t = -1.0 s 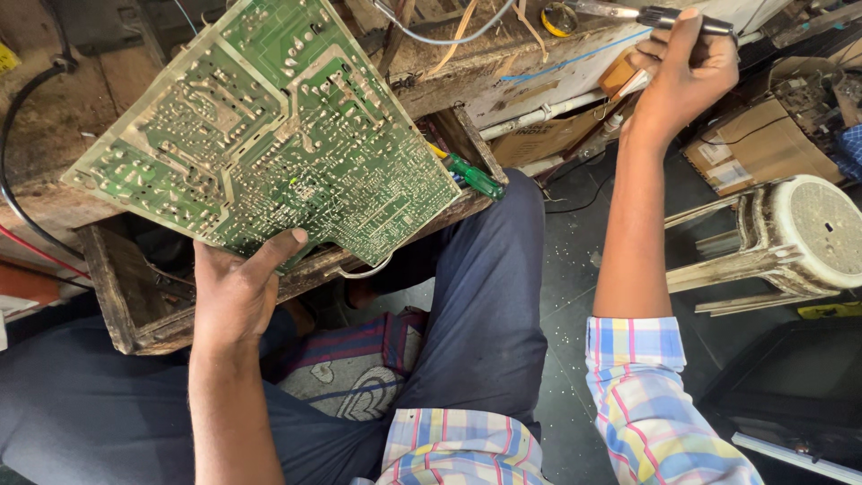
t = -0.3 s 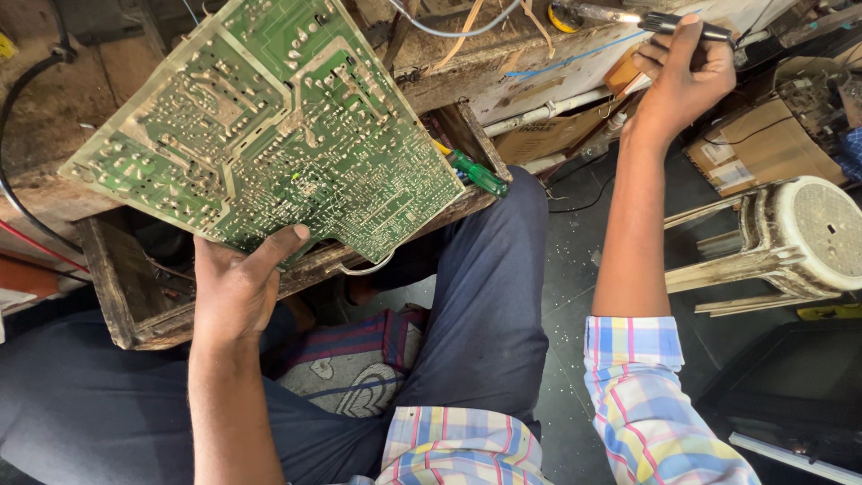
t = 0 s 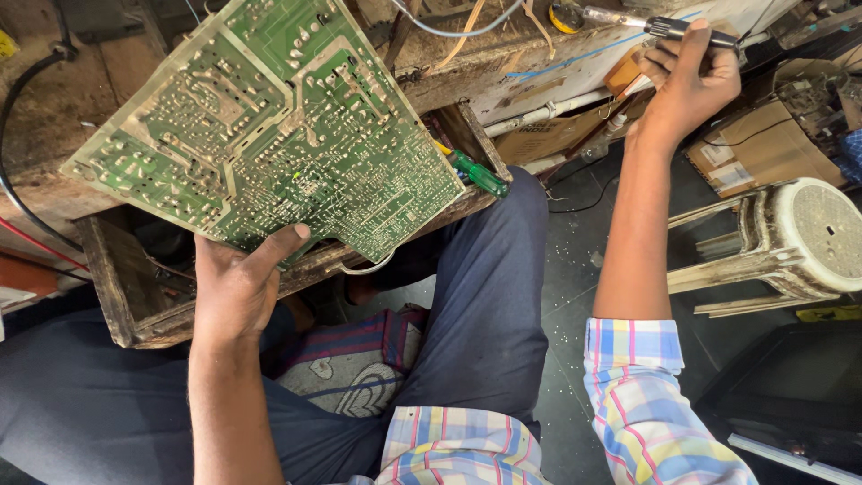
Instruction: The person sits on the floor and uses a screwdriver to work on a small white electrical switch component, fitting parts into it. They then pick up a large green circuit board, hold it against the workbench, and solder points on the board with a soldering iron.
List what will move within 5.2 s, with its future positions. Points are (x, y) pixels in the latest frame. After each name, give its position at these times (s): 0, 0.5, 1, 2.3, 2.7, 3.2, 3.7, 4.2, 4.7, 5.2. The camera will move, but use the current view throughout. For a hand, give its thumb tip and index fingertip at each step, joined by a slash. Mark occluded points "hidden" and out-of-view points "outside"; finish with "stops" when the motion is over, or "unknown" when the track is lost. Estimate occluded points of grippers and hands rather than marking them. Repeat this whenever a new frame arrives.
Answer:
large green circuit board: (271, 132) (271, 133) (269, 133) (313, 141) (303, 134) stops
black-handled soldering iron: (655, 26) (649, 21) (655, 24) (612, 105) (506, 159) (429, 175) (414, 168) (407, 167) stops
right hand: (703, 24)/(684, 37) (698, 20)/(681, 35) (705, 24)/(690, 34) (662, 110)/(648, 103) (562, 154)/(542, 155) (483, 163)/(478, 166) (465, 149)/(463, 151) (453, 143)/(454, 146) (446, 147)/(452, 143) (446, 149)/(453, 148)

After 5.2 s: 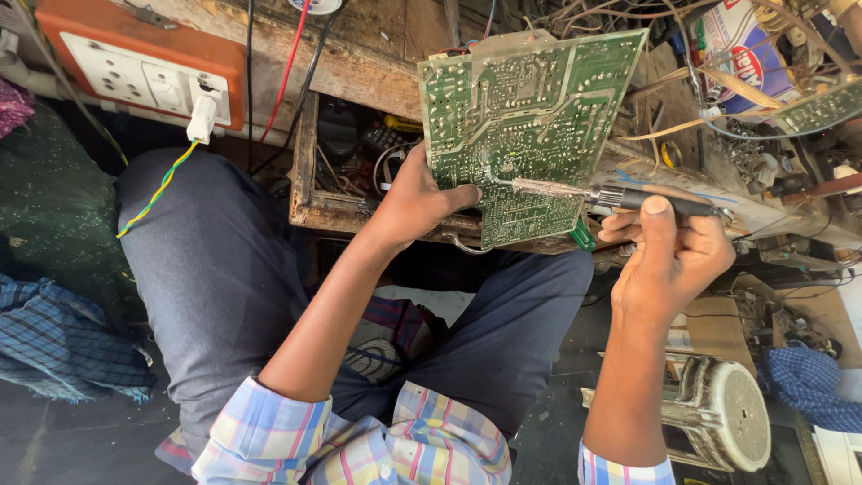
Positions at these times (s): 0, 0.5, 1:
black-handled soldering iron: (603, 195) (629, 200) (734, 287)
right hand: (658, 200)/(647, 201) (689, 210)/(674, 212) (774, 334)/(756, 318)

